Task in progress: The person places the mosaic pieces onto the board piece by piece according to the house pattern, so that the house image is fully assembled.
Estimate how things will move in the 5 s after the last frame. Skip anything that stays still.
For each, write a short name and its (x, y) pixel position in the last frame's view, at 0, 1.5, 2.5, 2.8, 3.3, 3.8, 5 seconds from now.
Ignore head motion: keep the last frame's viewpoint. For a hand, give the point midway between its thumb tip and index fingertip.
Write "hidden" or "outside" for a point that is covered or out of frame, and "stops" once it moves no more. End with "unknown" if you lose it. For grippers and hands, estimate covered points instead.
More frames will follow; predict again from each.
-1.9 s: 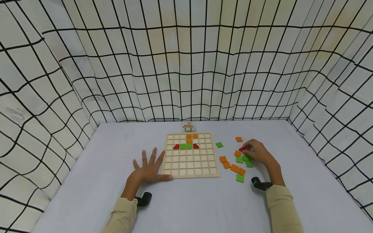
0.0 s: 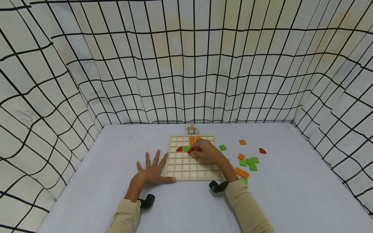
red quarter-circle mosaic piece: (191, 151) (172, 155) stops
right hand: (183, 151) (166, 153) (166, 153) (166, 153) (169, 151) (188, 144) (233, 142)

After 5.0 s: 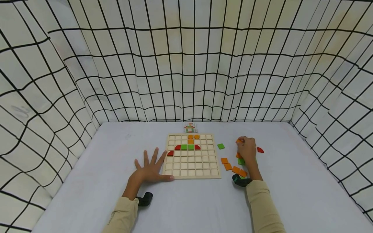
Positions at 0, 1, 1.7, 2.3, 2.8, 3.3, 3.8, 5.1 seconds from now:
orange square mosaic piece: (240, 140) (232, 140) (208, 143) (189, 153) (180, 154) stops
right hand: (231, 141) (224, 139) (201, 143) (182, 152) (172, 153) (170, 152) (170, 152) (179, 149)

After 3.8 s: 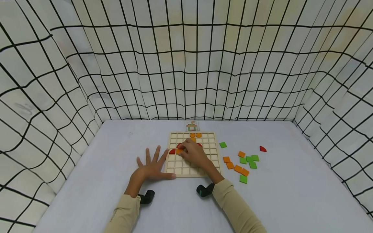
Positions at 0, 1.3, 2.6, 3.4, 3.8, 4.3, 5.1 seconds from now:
orange square mosaic piece: (241, 154) (241, 154) (241, 154) (241, 150) (241, 150) (240, 150) (216, 147)
right hand: (172, 150) (181, 147) (232, 151) (233, 150) (233, 150) (231, 150) (207, 148)

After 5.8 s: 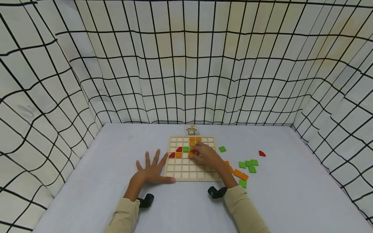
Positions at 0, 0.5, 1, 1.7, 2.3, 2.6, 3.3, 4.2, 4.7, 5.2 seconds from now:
right hand: (183, 154) (179, 154) (178, 155) (178, 155) (178, 154) (178, 154) (194, 151) (216, 162) (218, 160) (217, 158)

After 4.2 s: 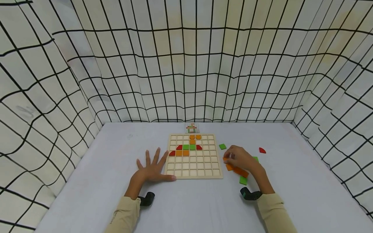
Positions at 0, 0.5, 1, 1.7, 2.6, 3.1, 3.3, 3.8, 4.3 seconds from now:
orange square mosaic piece: (226, 161) (226, 158) (225, 156) (206, 152) (193, 153) stops
right hand: (216, 160) (219, 158) (218, 156) (199, 152) (185, 153) (186, 153) (186, 153) (186, 153) (189, 152)

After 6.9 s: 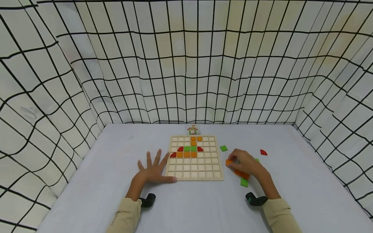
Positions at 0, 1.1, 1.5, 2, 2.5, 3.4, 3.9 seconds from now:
orange square mosaic piece: (229, 163) (211, 156) (205, 155) (201, 154) stops
right hand: (221, 163) (203, 156) (197, 155) (192, 154) (193, 155) (194, 155) (203, 152)

